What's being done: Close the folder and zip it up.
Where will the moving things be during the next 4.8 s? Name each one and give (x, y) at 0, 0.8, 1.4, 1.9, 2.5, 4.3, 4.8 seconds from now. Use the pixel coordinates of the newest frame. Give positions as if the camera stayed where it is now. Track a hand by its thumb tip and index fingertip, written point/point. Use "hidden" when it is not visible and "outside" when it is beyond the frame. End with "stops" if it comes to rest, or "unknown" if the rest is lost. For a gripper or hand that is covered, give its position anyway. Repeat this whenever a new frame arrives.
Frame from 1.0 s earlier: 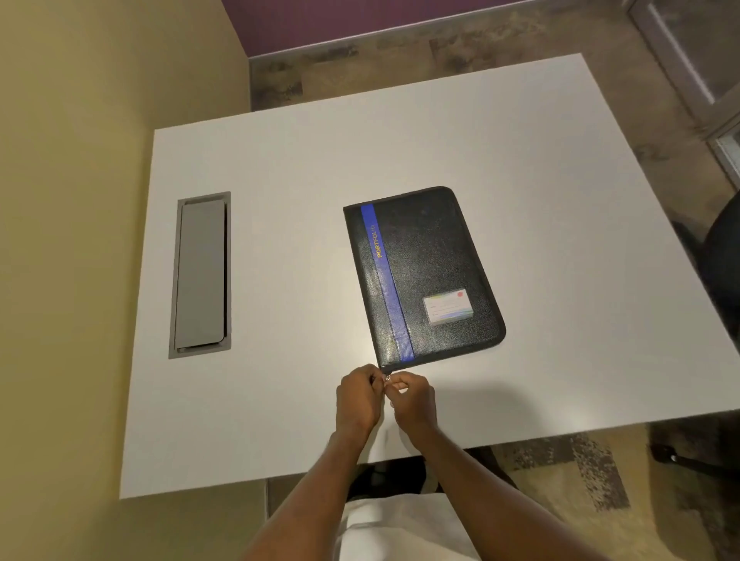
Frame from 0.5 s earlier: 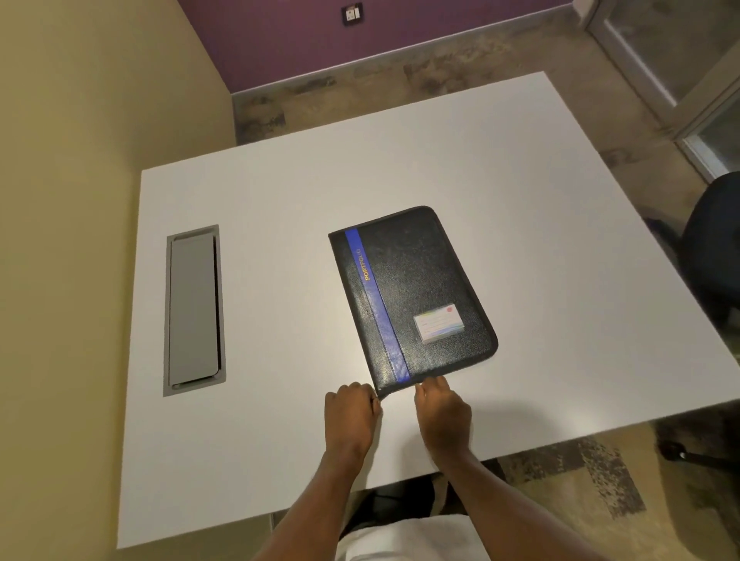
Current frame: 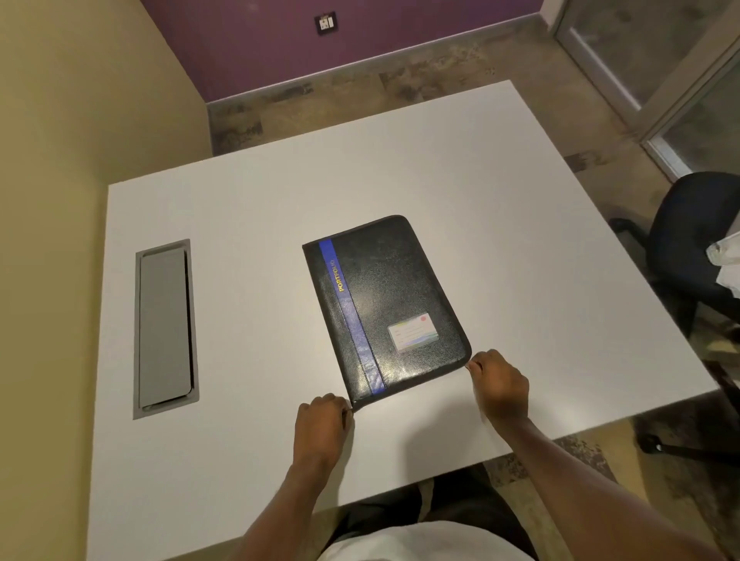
black zippered portfolio folder with blue stripe: (385, 309) (385, 306) (384, 303) (381, 301) (382, 295) (373, 284) (373, 287)
left hand: (341, 409)/(345, 416) (462, 360)/(465, 331) (457, 355)/(458, 334) (456, 352)/(458, 340) (440, 290)/(422, 264) (415, 225)/(397, 208) unknown
right hand: (479, 364)/(481, 371) (476, 359)/(474, 369) (467, 309)/(467, 316) (436, 254)/(437, 260) (418, 224)/(420, 229) (331, 223)/(331, 222) (317, 227)/(317, 228)

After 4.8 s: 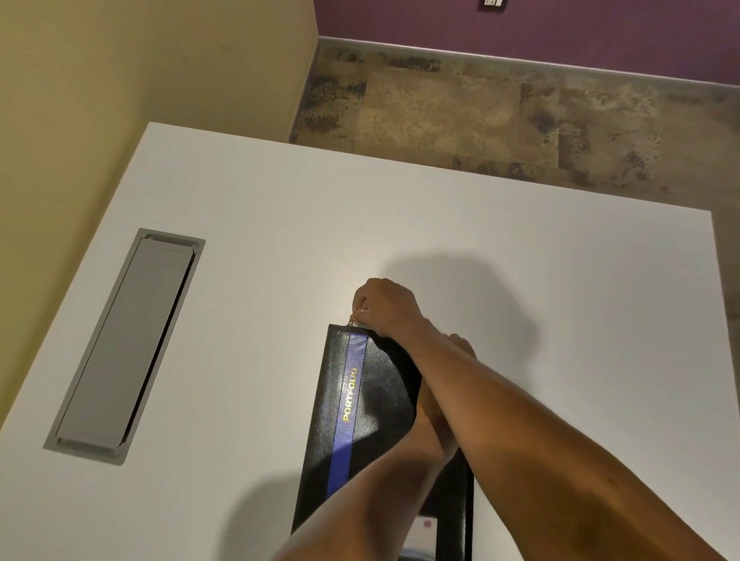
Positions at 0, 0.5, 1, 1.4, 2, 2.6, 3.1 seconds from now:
black zippered portfolio folder with blue stripe: (390, 442) (389, 470) (389, 486) (388, 475) (353, 422) (299, 302) (286, 273)
right hand: (358, 315)/(358, 314) (400, 343)/(405, 315) (435, 492)/(467, 451) (434, 527)/(461, 506) (410, 455)/(438, 427) (347, 330)/(375, 314) (329, 299)/(357, 286)

